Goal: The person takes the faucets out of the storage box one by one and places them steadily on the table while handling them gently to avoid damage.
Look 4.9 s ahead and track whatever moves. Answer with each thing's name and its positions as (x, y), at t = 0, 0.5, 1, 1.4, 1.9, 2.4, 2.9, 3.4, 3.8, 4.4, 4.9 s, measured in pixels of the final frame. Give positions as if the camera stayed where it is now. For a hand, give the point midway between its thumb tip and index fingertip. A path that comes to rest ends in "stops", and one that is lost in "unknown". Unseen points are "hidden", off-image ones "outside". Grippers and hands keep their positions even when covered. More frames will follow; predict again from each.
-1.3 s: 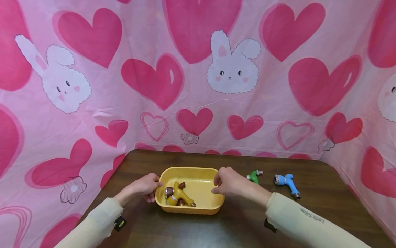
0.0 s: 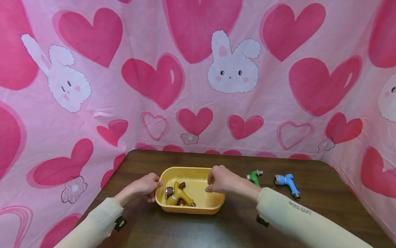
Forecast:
right hand: (207, 192) (205, 192) (202, 193) (200, 193) (196, 194) (191, 196) (188, 198) (184, 201) stops

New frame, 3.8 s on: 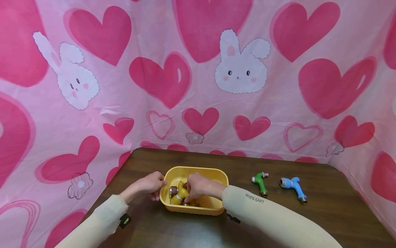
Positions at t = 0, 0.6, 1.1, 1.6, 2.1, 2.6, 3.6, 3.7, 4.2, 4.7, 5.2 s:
yellow faucet: (183, 194) (183, 194) (184, 193) (184, 194) (186, 192) (187, 191) (189, 189) (189, 189) (191, 188) (193, 186) (196, 185)
right hand: (188, 202) (190, 203) (191, 203) (191, 202) (193, 200) (194, 198) (195, 198) (196, 197) (198, 197) (200, 195) (203, 195)

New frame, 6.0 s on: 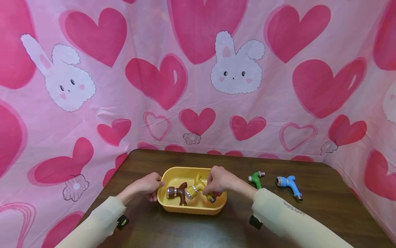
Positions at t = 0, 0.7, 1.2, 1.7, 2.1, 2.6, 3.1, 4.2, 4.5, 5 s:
yellow faucet: (200, 186) (204, 185) (209, 183) (214, 182) (218, 182) (222, 182) (225, 182) (231, 184) (233, 184) (235, 186)
right hand: (205, 196) (210, 195) (214, 194) (220, 192) (224, 191) (228, 191) (231, 193) (237, 194) (239, 195) (241, 196)

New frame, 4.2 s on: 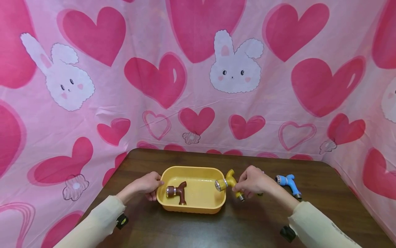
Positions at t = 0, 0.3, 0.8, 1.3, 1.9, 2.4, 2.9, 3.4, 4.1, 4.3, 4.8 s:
yellow faucet: (231, 183) (232, 183) (235, 184) (240, 188) (244, 191) (248, 195) (251, 197) (255, 201) (262, 206) (263, 207) (267, 210)
right hand: (236, 193) (238, 194) (241, 195) (246, 199) (250, 204) (254, 208) (257, 210) (262, 215) (269, 219) (270, 220) (273, 221)

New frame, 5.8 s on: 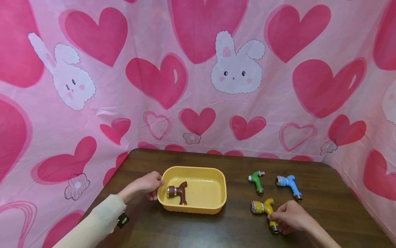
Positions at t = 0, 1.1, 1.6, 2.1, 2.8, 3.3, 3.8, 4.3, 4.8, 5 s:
right hand: (273, 222) (273, 224) (274, 224) (274, 223) (274, 224) (276, 222) (276, 217) (275, 211) (273, 207) (271, 206)

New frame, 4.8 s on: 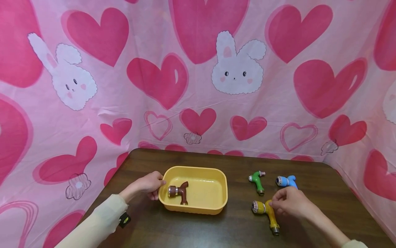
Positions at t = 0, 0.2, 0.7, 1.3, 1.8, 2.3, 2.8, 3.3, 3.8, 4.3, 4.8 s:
right hand: (273, 207) (272, 206) (268, 203) (255, 197) (245, 195) (237, 193) (229, 190) (224, 188) (219, 187) (213, 186) (207, 189)

